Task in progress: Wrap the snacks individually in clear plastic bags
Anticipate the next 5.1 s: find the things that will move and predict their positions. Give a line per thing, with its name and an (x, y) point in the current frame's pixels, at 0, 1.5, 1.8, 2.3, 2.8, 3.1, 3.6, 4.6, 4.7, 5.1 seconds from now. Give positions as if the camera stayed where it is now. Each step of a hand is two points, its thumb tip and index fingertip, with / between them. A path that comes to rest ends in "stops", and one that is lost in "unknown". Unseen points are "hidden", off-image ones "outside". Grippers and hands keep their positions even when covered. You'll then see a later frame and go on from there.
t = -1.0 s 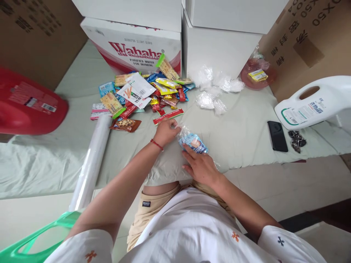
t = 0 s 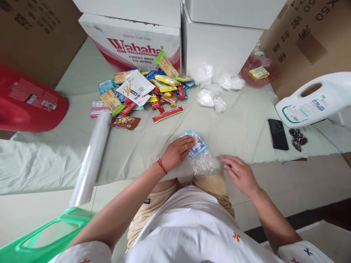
blue snack packet: (195, 144) (193, 144) (192, 143) (186, 148) (187, 155) (189, 160) (197, 147) (272, 58) (257, 72) (257, 72)
small clear plastic wrap: (201, 160) (194, 145) (193, 144) (187, 148) (188, 151) (190, 158) (198, 146) hidden hidden hidden
clear plastic bag: (219, 104) (219, 104) (219, 104) (219, 104) (219, 104) (219, 104) (219, 104) (219, 104) (219, 104) (208, 115)
left hand: (191, 149)/(199, 144) (190, 143)/(189, 144) (187, 140)/(183, 136) (177, 137)/(177, 139) (185, 141)/(183, 142) (193, 146)/(192, 148) (202, 156)/(201, 151) (169, 158)/(168, 158) (167, 160)/(167, 161) (175, 152)/(176, 156)
right hand: (223, 170)/(215, 165) (194, 141)/(196, 139) (193, 138)/(197, 136) (190, 137)/(193, 144) (198, 142)/(196, 144) (199, 158)/(189, 151) (204, 153)/(198, 153) (286, 52)/(276, 70) (255, 77)/(255, 86) (211, 112)/(212, 115)

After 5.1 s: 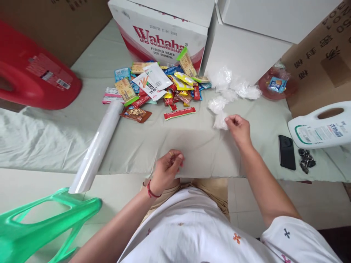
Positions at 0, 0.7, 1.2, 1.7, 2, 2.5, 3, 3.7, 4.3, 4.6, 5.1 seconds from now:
clear plastic bag: (221, 121) (220, 142) (228, 147) (220, 151) (218, 159) (205, 154) (203, 151) (210, 158) (207, 160) (212, 154) (211, 153)
folded clear plastic bag: hidden (190, 146) (206, 86) (208, 96) stops
left hand: (184, 154)/(183, 158) (190, 142)/(186, 151) (214, 93)/(210, 97) (216, 152)/(213, 154) (208, 148)/(202, 150) (197, 140)/(191, 144) (207, 152)/(199, 153) (202, 159)/(196, 158) (193, 146)/(191, 143) (193, 149)/(184, 143) (216, 153)/(209, 159)
right hand: (225, 119)/(225, 122) (226, 142)/(227, 143) (235, 148)/(237, 149) (225, 149)/(226, 151) (230, 151)/(228, 155) (222, 153)/(222, 150) (203, 155)/(204, 156) (217, 154)/(216, 156) (223, 144)/(225, 149) (228, 147)/(228, 150) (219, 161)/(215, 159)

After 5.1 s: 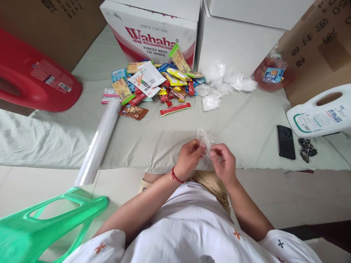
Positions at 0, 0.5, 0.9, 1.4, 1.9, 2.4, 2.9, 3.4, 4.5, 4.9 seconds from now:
clear plastic bag: (205, 143) (203, 143) (187, 148) (186, 145) (191, 141) (192, 145) (188, 145) (184, 140) (185, 146) (189, 145)
left hand: (209, 144)/(204, 150) (182, 139)/(178, 141) (157, 137)/(150, 134) (208, 162)/(207, 156) (201, 149)/(201, 152) (177, 136)/(179, 143) (158, 128)/(157, 138) (155, 123)/(156, 130) (152, 127)/(147, 125) (174, 138)/(174, 134)
right hand: (213, 151)/(210, 150) (230, 131)/(228, 137) (217, 129)/(219, 134) (215, 127)/(218, 133) (239, 132)/(223, 137) (217, 143)/(219, 146) (214, 122)/(217, 126) (195, 154)/(188, 153) (174, 164)/(173, 166) (169, 174)/(168, 172)

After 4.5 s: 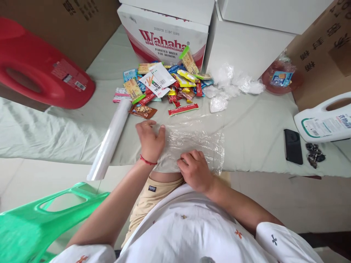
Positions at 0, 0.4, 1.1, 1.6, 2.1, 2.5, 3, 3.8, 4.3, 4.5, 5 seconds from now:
clear plastic bag: (193, 146) (197, 146) (190, 147) (189, 149) (186, 149) (189, 150) (192, 152) (191, 149) stops
red snack stick packet: (183, 109) (183, 109) (177, 107) (181, 137) (182, 139) (182, 139) (182, 139) (187, 143) (193, 145) stops
pair of red snack stick packets: hidden hidden hidden hidden hidden (190, 116) (184, 134) (187, 140) (193, 140) stops
left hand: (162, 127)/(157, 124) (182, 138)/(181, 133) (180, 144)/(176, 130) (171, 143)/(172, 130) (172, 142)/(172, 130) (172, 142)/(172, 130) (172, 143)/(173, 131) (181, 146)/(176, 131) (180, 149)/(178, 133) stops
right hand: (182, 163)/(181, 165) (176, 173)/(175, 171) (188, 111)/(187, 109) (188, 139)/(186, 134) (175, 102)/(180, 100) (199, 127)/(201, 128) (190, 141)/(192, 133) (195, 146)/(190, 137) (185, 115)/(185, 114) (173, 101)/(177, 105) (198, 117)/(204, 119)

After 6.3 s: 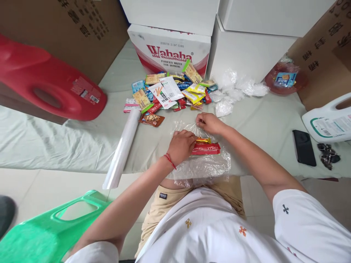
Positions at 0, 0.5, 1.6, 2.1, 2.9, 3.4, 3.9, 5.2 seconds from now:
clear plastic bag: (200, 155) (199, 155) (198, 162) (206, 162) (196, 148) (194, 149) (195, 149) (209, 142)
red snack stick packet: (205, 150) (205, 150) (198, 153) (208, 151) (197, 151) (194, 152) (195, 152) (207, 147)
pair of red snack stick packets: (206, 147) (206, 147) (198, 150) (207, 148) (197, 148) (193, 149) (193, 148) (207, 144)
yellow snack stick packet: (202, 140) (196, 139) (196, 143) (195, 143) (188, 143) (188, 143) (190, 143) (198, 139)
left hand: (195, 141)/(200, 140) (174, 140)/(168, 126) (171, 156)/(177, 158) (190, 163)/(203, 158) (186, 160)/(193, 140) (178, 147)/(178, 153) (178, 146)/(176, 146) (199, 151)/(197, 142)
right hand: (199, 124)/(197, 125) (199, 126)/(197, 128) (216, 154)/(207, 152) (236, 159)/(231, 153) (199, 136)/(196, 137) (197, 136)/(196, 138) (202, 135)/(198, 132) (233, 129)/(232, 127)

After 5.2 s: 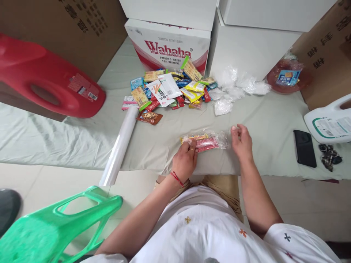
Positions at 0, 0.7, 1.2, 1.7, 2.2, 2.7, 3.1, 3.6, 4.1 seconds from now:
clear plastic bag: (207, 141) (208, 142) (208, 141) (208, 141) (205, 141) (193, 140) (193, 145) (192, 144) (196, 141)
red snack stick packet: (205, 145) (208, 146) (207, 146) (207, 146) (208, 146) (199, 147) (192, 149) (192, 149) (195, 146)
pair of red snack stick packets: (205, 142) (207, 143) (206, 143) (207, 143) (207, 143) (199, 144) (191, 145) (192, 145) hidden
left hand: (197, 150)/(195, 140) (197, 151)/(196, 141) (197, 151)/(196, 141) (197, 151)/(196, 141) (197, 151)/(196, 142) (197, 151)/(198, 142) (180, 150)/(180, 140) (185, 145)/(182, 146) (193, 149)/(195, 144)
right hand: (231, 127)/(231, 126) (229, 129)/(228, 134) (228, 128)/(227, 128) (231, 129)/(233, 136) (217, 131)/(219, 135) (198, 143)/(195, 142) (199, 148)/(193, 139) stops

